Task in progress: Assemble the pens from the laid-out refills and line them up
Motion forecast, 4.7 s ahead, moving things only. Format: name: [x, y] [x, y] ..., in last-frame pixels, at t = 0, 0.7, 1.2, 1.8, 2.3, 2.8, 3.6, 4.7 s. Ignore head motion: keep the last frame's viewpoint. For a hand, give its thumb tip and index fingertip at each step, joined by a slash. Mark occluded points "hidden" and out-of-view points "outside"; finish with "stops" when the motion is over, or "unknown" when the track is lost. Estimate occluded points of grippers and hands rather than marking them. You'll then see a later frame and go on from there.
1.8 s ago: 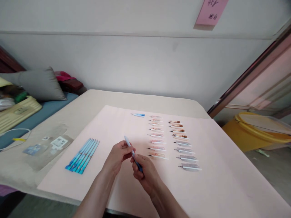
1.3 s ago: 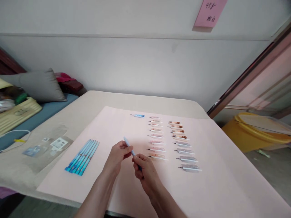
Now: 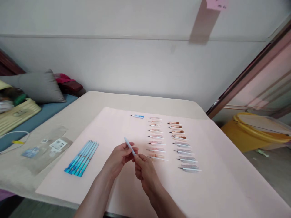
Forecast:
blue pen barrel: [136, 157] [134, 158] [133, 159] [137, 160] [139, 154] [138, 158] [141, 157] [149, 155]
light blue pen tip section: [128, 144] [126, 144] [124, 145] [119, 146] [122, 148] [127, 151] [125, 149] [119, 145]
white pen refill: hidden hidden hidden [124, 149] [126, 151] [131, 153] [133, 152] [134, 150]
left hand: [133, 147]/[133, 146] [130, 144]/[128, 148] [129, 144]/[127, 144] [119, 141]/[119, 143] [122, 143]/[121, 144] [127, 146]/[127, 148] [125, 145]/[124, 146] [118, 142]/[118, 142]
right hand: [135, 155]/[135, 161] [133, 158]/[134, 162] [133, 159]/[136, 167] [136, 160]/[138, 166] [138, 155]/[138, 161] [136, 157]/[135, 160] [140, 156]/[140, 161] [146, 153]/[148, 162]

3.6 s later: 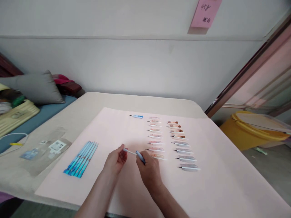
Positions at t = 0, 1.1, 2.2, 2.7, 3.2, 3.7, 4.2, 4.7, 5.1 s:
blue pen barrel: [140, 157] [148, 155] [143, 157] [141, 155] [143, 154] [137, 160] [135, 177] [144, 156] [143, 153]
light blue pen tip section: [125, 150] [118, 146] [121, 146] [123, 148] [116, 145] [116, 145] [115, 145] [106, 143] [106, 143]
white pen refill: [132, 153] [133, 150] [132, 151] [132, 152] [125, 147] [125, 148] [125, 147] [115, 143] [115, 143]
left hand: [124, 145]/[124, 146] [117, 142]/[117, 143] [122, 142]/[122, 143] [129, 147]/[128, 148] [119, 144]/[119, 144] [119, 144]/[119, 144] [120, 144]/[119, 145] [110, 141]/[109, 141] [110, 141]/[109, 141]
right hand: [139, 156]/[139, 161] [145, 153]/[147, 162] [141, 155]/[141, 162] [138, 154]/[140, 161] [145, 148]/[141, 148] [136, 163]/[133, 162] [134, 179]/[129, 177] [146, 157]/[142, 158] [147, 154]/[144, 155]

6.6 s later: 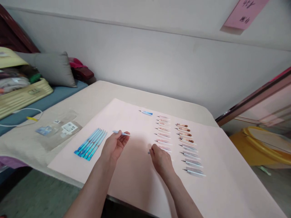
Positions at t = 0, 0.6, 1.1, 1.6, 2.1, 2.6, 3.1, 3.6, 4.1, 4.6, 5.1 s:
blue pen barrel: [150, 153] [150, 154] [152, 151] [157, 149] [158, 147] [162, 143] [168, 143] [164, 146] [154, 149] [156, 146] [164, 155]
light blue pen tip section: [118, 132] [118, 132] [119, 132] [118, 132] [119, 133] [126, 135] [126, 135] [128, 135] [131, 136] stops
white pen refill: [127, 134] [127, 134] [127, 134] [127, 134] [127, 135] [133, 143] [127, 145] hidden hidden hidden [129, 147]
left hand: [122, 131]/[121, 131] [122, 131]/[121, 131] [122, 131]/[121, 131] [122, 131]/[121, 131] [123, 132]/[122, 132] [131, 135]/[129, 136] [129, 137]/[126, 138] [137, 135]/[136, 137] [148, 144]/[149, 143] [152, 146]/[152, 142] [164, 156]/[164, 150]
right hand: [153, 150]/[153, 151] [155, 153]/[153, 152] [155, 152]/[154, 151] [157, 150]/[157, 150] [157, 146]/[159, 147] [166, 142]/[166, 144] [171, 143]/[170, 144] [164, 144]/[164, 146] [156, 148]/[154, 150] [160, 147]/[160, 147] [163, 152]/[163, 149]

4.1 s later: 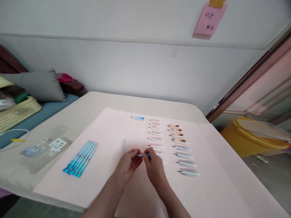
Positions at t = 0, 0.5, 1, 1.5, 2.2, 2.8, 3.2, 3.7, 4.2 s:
blue pen barrel: [144, 156] [145, 152] [152, 160] [151, 161] [143, 150] [140, 151] [145, 149] [150, 146] [161, 143]
left hand: [138, 150]/[139, 150] [141, 152]/[140, 148] [151, 162]/[151, 155] [152, 165]/[153, 157] [137, 147]/[137, 147] [134, 147]/[131, 147] [135, 146]/[134, 147] [130, 119]/[131, 116] [131, 116]/[131, 117]
right hand: [145, 154]/[144, 156] [149, 152]/[149, 152] [152, 157]/[151, 155] [151, 157]/[152, 156] [149, 149]/[148, 149] [144, 153]/[145, 154] [146, 149]/[147, 150] [155, 147]/[154, 148] [166, 144]/[165, 145]

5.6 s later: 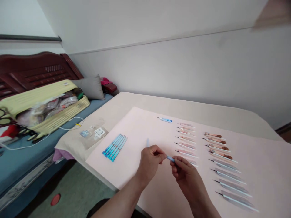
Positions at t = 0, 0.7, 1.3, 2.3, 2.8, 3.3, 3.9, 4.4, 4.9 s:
light blue pen tip section: [148, 143] [148, 143] [148, 142] [152, 140] [152, 139] [157, 141] stops
left hand: [166, 155]/[166, 157] [166, 154]/[164, 155] [150, 146]/[147, 144] [156, 140]/[149, 133] [157, 140]/[149, 132] [162, 143]/[153, 134] [164, 145]/[153, 135] [161, 143]/[162, 144] [162, 144]/[164, 146]

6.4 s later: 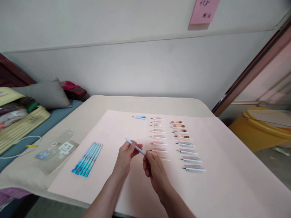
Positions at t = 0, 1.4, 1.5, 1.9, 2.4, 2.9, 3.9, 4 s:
left hand: [134, 143]/[137, 144] [131, 143]/[130, 143] [131, 143]/[130, 142] [131, 143]/[129, 141] [132, 144]/[130, 142] [133, 144]/[130, 141] stops
right hand: [147, 151]/[145, 160] [143, 154]/[141, 163] stops

